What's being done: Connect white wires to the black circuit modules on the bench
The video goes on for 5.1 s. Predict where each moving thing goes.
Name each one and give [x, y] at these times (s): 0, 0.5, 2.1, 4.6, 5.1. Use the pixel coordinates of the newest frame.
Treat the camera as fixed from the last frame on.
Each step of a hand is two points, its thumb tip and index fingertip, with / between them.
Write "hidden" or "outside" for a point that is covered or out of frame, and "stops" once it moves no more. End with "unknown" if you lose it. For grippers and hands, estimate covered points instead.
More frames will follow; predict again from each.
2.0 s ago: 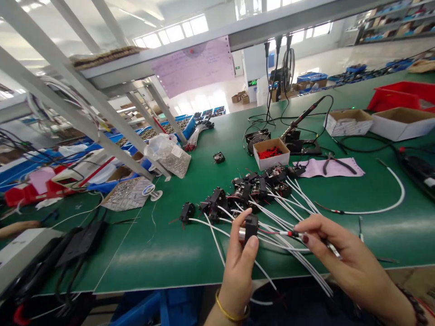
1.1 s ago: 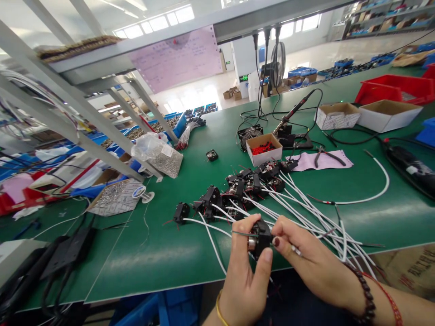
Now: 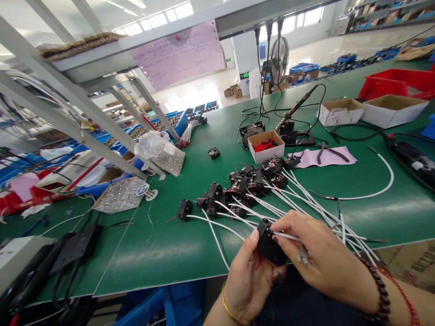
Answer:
black circuit module: [271, 242] [271, 242] [264, 243] [196, 216] [196, 216]
white wire with red band: [292, 238] [294, 238] [315, 260] [230, 247] [230, 247]
black circuit module: hidden hidden hidden [133, 250] [186, 237]
left hand: [259, 229]/[276, 234] [259, 232]/[274, 230] [267, 268]/[272, 230] [127, 252]/[114, 244] unknown
right hand: [282, 237]/[273, 239] [282, 232]/[275, 237] [287, 256]/[266, 262] unknown

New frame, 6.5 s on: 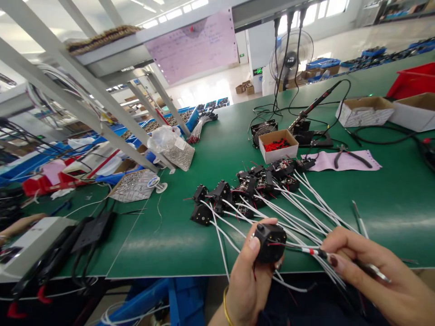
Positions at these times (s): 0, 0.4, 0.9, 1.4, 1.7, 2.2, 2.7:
black circuit module: [270, 243] [271, 240] [277, 248] [282, 253] [283, 255] [282, 251] [273, 247]
white wire with red band: [360, 265] [359, 267] [317, 259] [318, 265] [322, 267] [319, 272] [301, 254]
left hand: [256, 236]/[273, 223] [270, 249]/[270, 223] [273, 253]/[277, 228] [272, 255]/[281, 234] [275, 255]/[284, 233] [284, 255]/[275, 224] [273, 255]/[268, 225]
right hand: [327, 252]/[321, 261] [322, 252]/[320, 261] [306, 251]/[300, 255] [307, 256]/[299, 257] [310, 259]/[294, 257] [297, 241]/[298, 261] [293, 248]/[284, 256]

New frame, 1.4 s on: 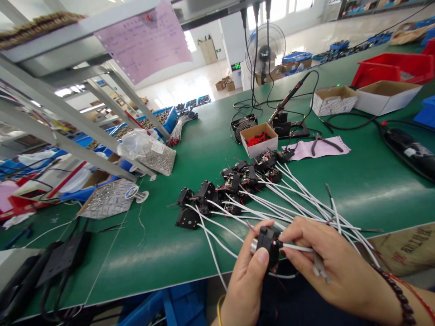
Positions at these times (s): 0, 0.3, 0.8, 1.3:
black circuit module: [268, 245] [268, 246] [266, 243] [259, 241]
white wire with red band: [302, 249] [306, 251] [304, 255] [288, 242]
left hand: [258, 249]/[267, 226] [260, 249]/[269, 225] [269, 247]/[259, 218] [259, 249]/[253, 220]
right hand: [289, 244]/[281, 247] [292, 247]/[276, 248] [279, 231]/[282, 251] [277, 239]/[269, 247]

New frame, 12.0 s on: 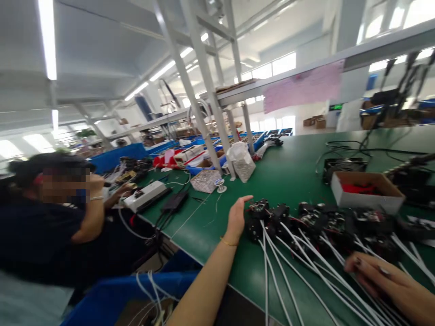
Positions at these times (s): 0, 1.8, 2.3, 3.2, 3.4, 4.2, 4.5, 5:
bunch of black modules with white wires: [326, 226] [299, 225] [301, 223] [314, 220] [311, 216] [324, 218] stops
pink cloth: [423, 231] [423, 231] [423, 231] [423, 231] [423, 231] [423, 231] outside outside
left hand: [245, 194]/[254, 197] [292, 217]/[283, 202] [288, 205]/[276, 193] outside [345, 282]/[353, 268] [275, 189]/[274, 191] [273, 193]/[276, 191] [273, 193]/[272, 190]

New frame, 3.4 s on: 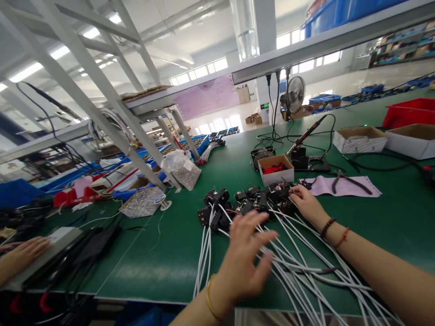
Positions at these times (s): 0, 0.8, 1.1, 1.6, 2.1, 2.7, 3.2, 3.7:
bunch of black modules with white wires: [251, 205] [256, 203] [257, 204] [257, 205] [261, 203] [269, 203] stops
pink cloth: [343, 187] [343, 187] [338, 184] [344, 187] [358, 187] [380, 187] stops
black-handled pliers: [345, 181] [345, 181] [344, 178] [358, 180] hidden hidden [384, 179] [384, 179]
left hand: [262, 251]/[267, 237] [216, 192]/[218, 194] [214, 197]/[219, 193] [215, 196]/[216, 193] [223, 197]/[218, 191] [221, 197]/[220, 192] stops
right hand: [283, 189]/[286, 193] [290, 179]/[293, 180] [341, 172]/[346, 172] [367, 184]/[372, 180] unknown

